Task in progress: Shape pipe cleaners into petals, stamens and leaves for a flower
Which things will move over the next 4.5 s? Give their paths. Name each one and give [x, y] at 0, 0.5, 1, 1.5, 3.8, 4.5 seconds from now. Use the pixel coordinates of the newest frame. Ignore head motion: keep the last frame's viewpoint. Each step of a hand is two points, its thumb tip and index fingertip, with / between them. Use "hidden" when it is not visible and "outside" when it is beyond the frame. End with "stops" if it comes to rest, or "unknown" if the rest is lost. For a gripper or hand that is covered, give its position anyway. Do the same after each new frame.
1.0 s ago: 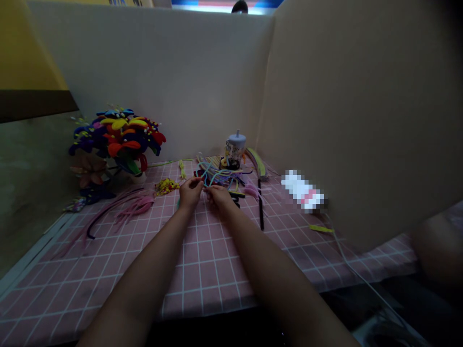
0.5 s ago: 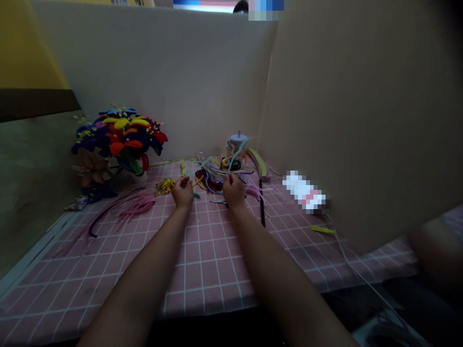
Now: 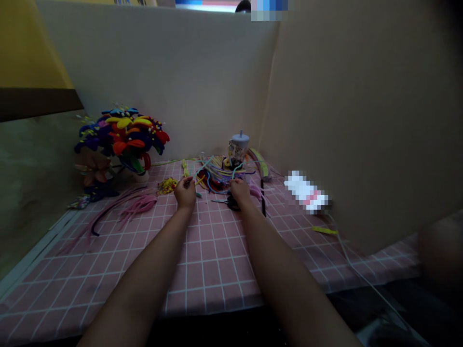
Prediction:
bunch of mint green pipe cleaners: [234, 172] [214, 168] [218, 174] [220, 172] [208, 178] [211, 183]
left hand: [194, 180]/[192, 178] [194, 176]/[193, 175] [207, 197]/[209, 197] [206, 197]/[205, 203] [204, 195]/[206, 199] [211, 204]/[210, 208]
right hand: [232, 182]/[230, 187] [225, 175]/[225, 181] [207, 182]/[203, 191] [209, 182]/[207, 190] [201, 190]/[201, 196] [207, 188]/[207, 192]

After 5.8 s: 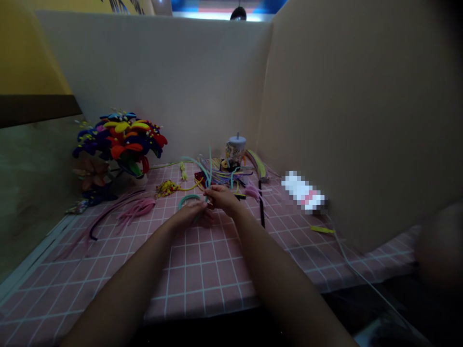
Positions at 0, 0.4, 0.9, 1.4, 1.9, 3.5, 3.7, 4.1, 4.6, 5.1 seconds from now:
bunch of mint green pipe cleaners: [208, 177] [218, 181] [225, 185] [227, 189] [216, 189] [180, 203] [181, 205] [179, 205] [178, 206] [180, 196]
left hand: [209, 204]/[210, 209] [209, 203]/[206, 210] [206, 207]/[200, 212] [206, 210]/[201, 216] [208, 202]/[212, 208] [169, 182]/[171, 189] [170, 183]/[173, 189] [170, 188]/[169, 187] [166, 189]/[162, 190] [163, 181]/[165, 179]
right hand: [205, 189]/[206, 194] [212, 184]/[213, 188] [234, 173]/[235, 176] [244, 171]/[244, 174] [228, 174]/[228, 177] [177, 219]/[177, 225] [178, 218]/[177, 225] [181, 217]/[184, 222] [178, 213]/[186, 222] [187, 196]/[194, 212]

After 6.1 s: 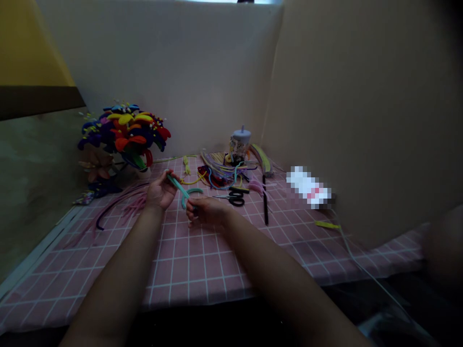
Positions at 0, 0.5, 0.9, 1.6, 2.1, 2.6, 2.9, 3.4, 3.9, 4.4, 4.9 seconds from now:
bunch of mint green pipe cleaners: [182, 190] [181, 189] [182, 191] [183, 190] [184, 191] [188, 195] [199, 209] [190, 208] [180, 214] [181, 213] [201, 193]
left hand: [165, 172]/[167, 171] [164, 173]/[167, 172] [167, 174]/[167, 172] [167, 174]/[170, 173] [173, 174]/[176, 175] [182, 179]/[181, 180] [197, 186]/[197, 187] [195, 190]/[197, 191] [195, 188]/[190, 193] [200, 195]/[196, 196] [199, 191]/[197, 194]
right hand: [189, 199]/[192, 209] [191, 200]/[196, 210] [191, 202]/[196, 211] [192, 201]/[195, 210] [191, 203]/[194, 211] [191, 208]/[193, 216] [193, 197]/[196, 201] [199, 192]/[201, 197] [201, 194]/[205, 199] [205, 193]/[201, 192] [201, 194]/[196, 192]

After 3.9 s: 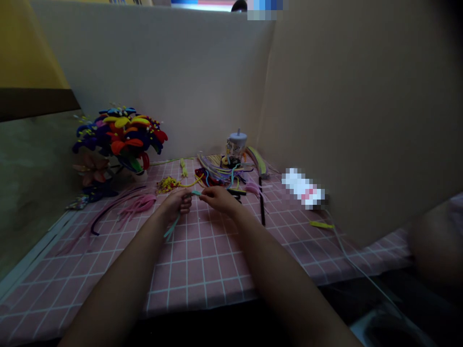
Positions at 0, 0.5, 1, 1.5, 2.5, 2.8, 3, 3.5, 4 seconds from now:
bunch of mint green pipe cleaners: [177, 217] [179, 216] [199, 196] [195, 193] [194, 196] stops
left hand: [193, 190]/[187, 195] [197, 197]/[193, 199] [196, 193]/[195, 197] [193, 194]/[195, 194] [197, 190]/[197, 195] [196, 194]/[196, 195] [196, 197]/[197, 196] [195, 201]/[196, 200] [193, 205]/[195, 200]
right hand: [199, 197]/[202, 201] [202, 196]/[198, 195] [198, 196]/[194, 195] [197, 193]/[194, 193] [198, 192]/[197, 192] [197, 194]/[196, 193] [197, 195]/[196, 196] stops

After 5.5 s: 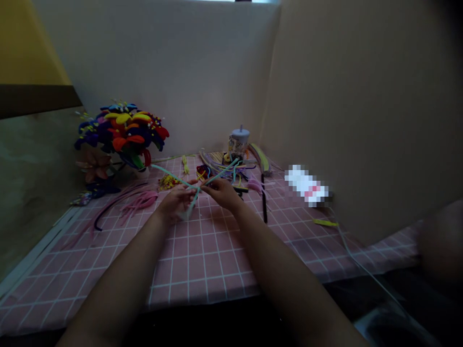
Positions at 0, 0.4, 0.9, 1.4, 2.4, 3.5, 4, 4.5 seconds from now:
bunch of mint green pipe cleaners: [198, 189] [198, 188] [198, 188] [200, 194] [203, 193] [202, 188] [215, 198] [206, 195]
left hand: [194, 192]/[196, 182] [198, 192]/[201, 192] [196, 191]/[195, 193] [201, 191]/[196, 195] [202, 193]/[197, 195] [201, 187]/[197, 191] [204, 192]/[204, 193] [203, 185]/[203, 186]

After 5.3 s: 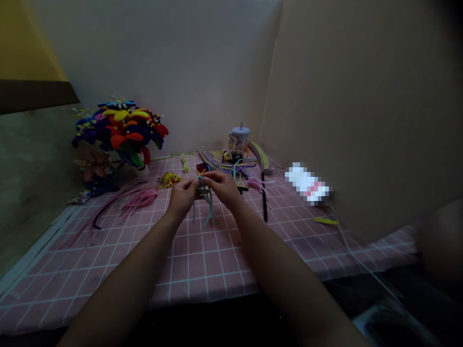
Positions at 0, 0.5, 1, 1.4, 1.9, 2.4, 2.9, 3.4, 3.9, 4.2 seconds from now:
bunch of mint green pipe cleaners: [203, 195] [197, 199] [200, 186] [200, 190] [199, 196] [198, 203] [200, 207] [201, 207] [198, 197] [198, 193]
left hand: [202, 179]/[204, 181] [200, 179]/[203, 178] [203, 182]/[203, 174] [203, 187]/[205, 184] [203, 187]/[208, 189] [197, 179]/[201, 177] [198, 181]/[201, 181] [199, 180]/[197, 180] [191, 178]/[189, 179] [184, 179]/[186, 179]
right hand: [203, 179]/[201, 179] [200, 182]/[200, 185] [203, 180]/[203, 184] [203, 180]/[204, 185] [202, 182]/[204, 185] [196, 186]/[195, 189] [195, 196]/[193, 195] [195, 192]/[192, 197] [197, 199]/[196, 205] [200, 200]/[201, 207]

